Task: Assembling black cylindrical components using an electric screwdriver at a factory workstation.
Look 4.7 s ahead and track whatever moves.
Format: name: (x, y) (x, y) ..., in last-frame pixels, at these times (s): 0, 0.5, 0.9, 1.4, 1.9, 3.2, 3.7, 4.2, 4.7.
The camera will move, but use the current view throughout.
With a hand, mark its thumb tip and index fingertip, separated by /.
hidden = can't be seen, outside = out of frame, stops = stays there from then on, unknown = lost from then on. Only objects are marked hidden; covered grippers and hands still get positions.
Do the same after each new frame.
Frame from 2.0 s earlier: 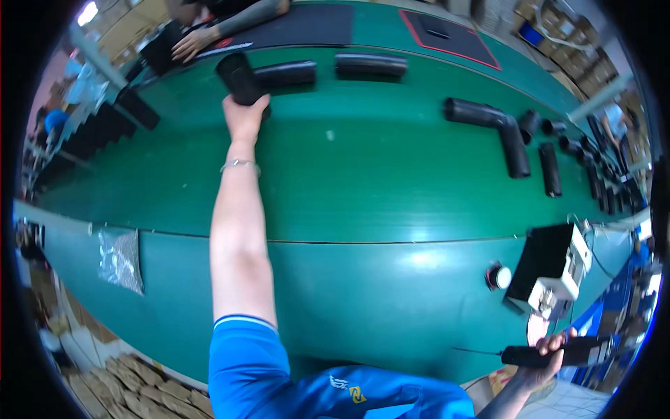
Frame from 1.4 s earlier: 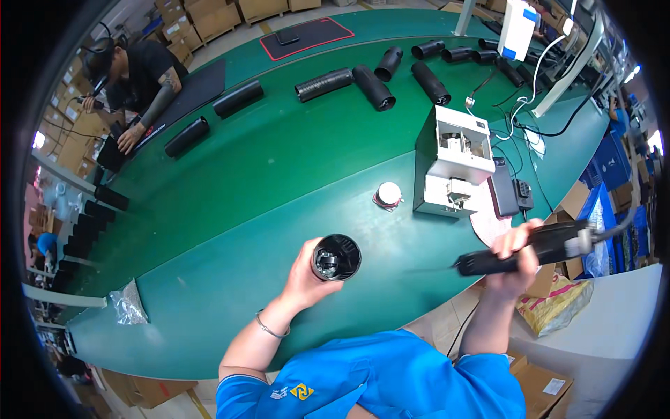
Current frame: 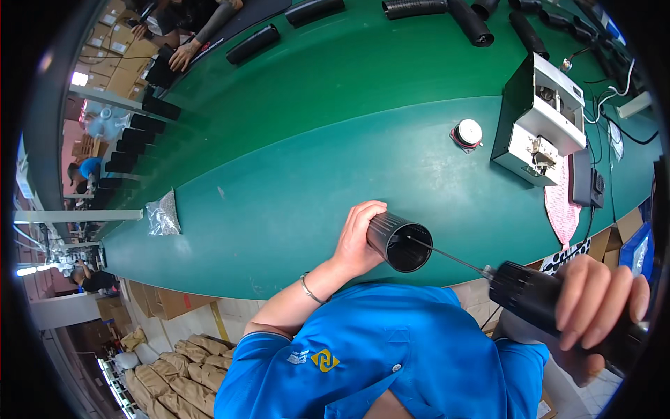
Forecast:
black electric screwdriver: (565, 312) (528, 292) (564, 291) (654, 212) hidden (511, 338) (629, 306) (654, 194) (652, 176)
black cylindrical housing: (398, 241) (397, 238) (397, 235) (383, 204) (383, 218) (391, 252) (392, 211) (381, 222) (391, 237)
right hand: (574, 376)/(636, 310) (475, 335)/(553, 264) (512, 331)/(592, 250) unknown

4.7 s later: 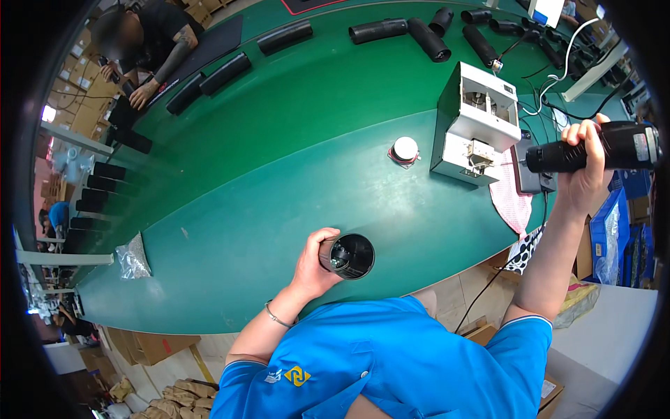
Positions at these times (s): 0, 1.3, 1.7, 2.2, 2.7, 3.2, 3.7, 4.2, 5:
black electric screwdriver: (594, 150) (591, 187) (577, 250) (580, 268) (589, 277) (582, 277) (533, 281) (500, 286) (526, 324)
black cylindrical housing: (348, 256) (324, 240) (313, 250) (306, 238) (306, 238) (306, 238) (306, 238) (306, 238) (326, 254)
small screw: hidden hidden hidden hidden hidden (447, 261) (386, 290) (348, 294) (315, 288)
left hand: (350, 267)/(334, 232) (337, 259)/(319, 227) (336, 257)/(314, 224) (361, 302)/(356, 285) (457, 267)/(462, 256) (442, 268)/(442, 263) (378, 293)/(373, 278) (354, 294)/(351, 280) (329, 273)/(308, 223)
right hand: (586, 135)/(589, 111) (602, 173)/(607, 145) (594, 243)/(602, 214) (593, 266)/(601, 237) (596, 274)/(609, 248) (593, 276)/(604, 243) (561, 283)/(568, 234) (526, 290)/(535, 236) (571, 359)/(614, 275)

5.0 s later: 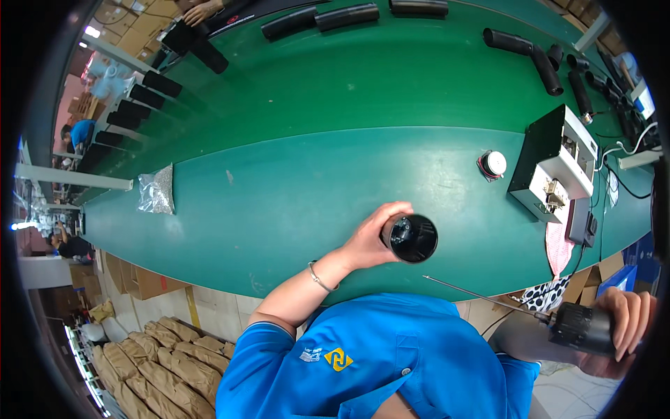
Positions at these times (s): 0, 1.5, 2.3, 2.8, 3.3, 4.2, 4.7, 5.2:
black electric screwdriver: (605, 332) (638, 284) (607, 342) (560, 329) (552, 331) (586, 248) (601, 229) (584, 219)
black cylindrical housing: (409, 237) (413, 215) (414, 262) (420, 258) (406, 229) (378, 174) (418, 25) (418, 25)
left hand: (409, 258)/(406, 201) (414, 237)/(407, 199) (407, 254)/(408, 225) (411, 251)/(413, 225) unknown

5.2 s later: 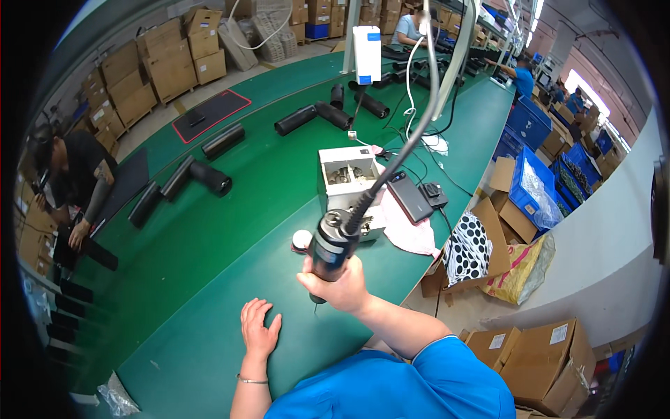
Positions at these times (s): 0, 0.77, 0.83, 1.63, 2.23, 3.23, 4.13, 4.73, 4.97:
black electric screwdriver: (331, 251) (332, 347) (337, 347) hidden hidden (399, 221) (429, 251) (344, 288) (344, 293)
black cylindrical housing: (99, 255) (99, 255) (99, 255) (99, 255) (99, 255) hidden (298, 326) stops
left hand: (280, 318)/(272, 308) (269, 369)/(262, 359) (271, 371)/(263, 361) (266, 367)/(258, 360) (111, 263)/(100, 275) unknown
right hand: (307, 277)/(312, 247) (312, 343)/(315, 314) (318, 342)/(322, 315) (325, 373)/(320, 374) (326, 219)/(309, 220) (401, 216)/(401, 184) (465, 226)/(455, 193) (346, 321)/(341, 273) (343, 329)/(335, 280)

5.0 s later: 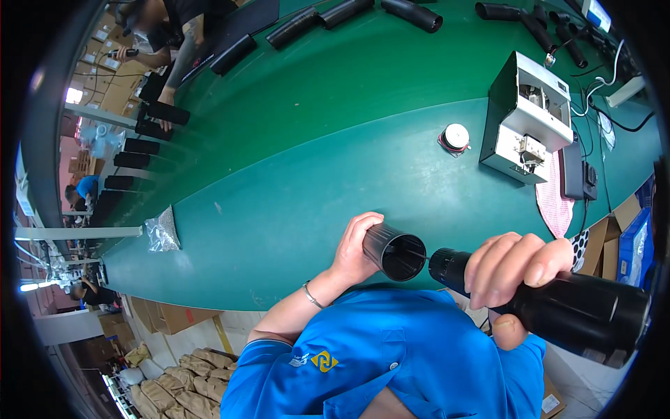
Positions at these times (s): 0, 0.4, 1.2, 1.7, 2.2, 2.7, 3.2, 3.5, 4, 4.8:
black electric screwdriver: (536, 296) (607, 284) (623, 268) (518, 329) (521, 324) (644, 203) (622, 262) (560, 327) (506, 312) (640, 204)
black cylindrical housing: (395, 252) (403, 237) (395, 256) (389, 259) (396, 257) (378, 216) (397, 251) (392, 260) (391, 261) (396, 235)
left hand: (388, 250)/(381, 219) (388, 241)/(381, 207) (387, 253)/(378, 220) (386, 255)/(378, 225) (391, 256)/(384, 223) (375, 243)/(367, 203) (391, 254)/(376, 217) (391, 256)/(382, 227) (388, 253)/(381, 227) (389, 245)/(382, 207)
right hand: (487, 342)/(543, 270) (608, 321)/(648, 254) unknown

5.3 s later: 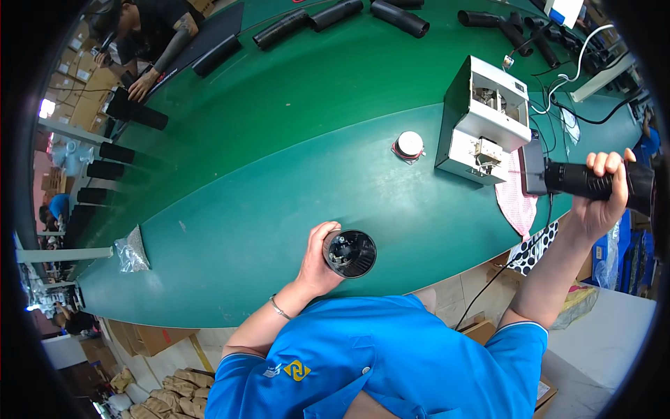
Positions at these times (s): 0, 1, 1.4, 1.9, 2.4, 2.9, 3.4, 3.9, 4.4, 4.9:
black electric screwdriver: (599, 182) (594, 189) (594, 185) (577, 324) (450, 338) (430, 362) (504, 273) (459, 266) (434, 219) (362, 161)
black cylindrical housing: (349, 253) (357, 256) (358, 256) (365, 265) (362, 264) (361, 265) (358, 267) (324, 141) (323, 66) (323, 66)
black cylindrical housing: (148, 116) (148, 116) (148, 116) (148, 116) (148, 116) (148, 116) (148, 116) (148, 116) (148, 116) (101, 122)
left hand: (353, 259)/(338, 227) (351, 264)/(334, 232) (351, 267)/(335, 236) (344, 265)/(331, 243) (342, 261)/(329, 239) (343, 265)/(330, 245) (338, 265)/(320, 243) (289, 155)/(297, 155) (196, 125)/(184, 130) (171, 106)/(161, 109)
right hand: (613, 172)/(618, 145) (608, 178)/(615, 154) (606, 173)/(613, 147) (600, 331)/(622, 291) (424, 383)/(481, 333) (399, 390)/(429, 363) (522, 280)/(549, 226) (425, 255)/(452, 212) (411, 216)/(437, 164) (353, 155)/(366, 137)

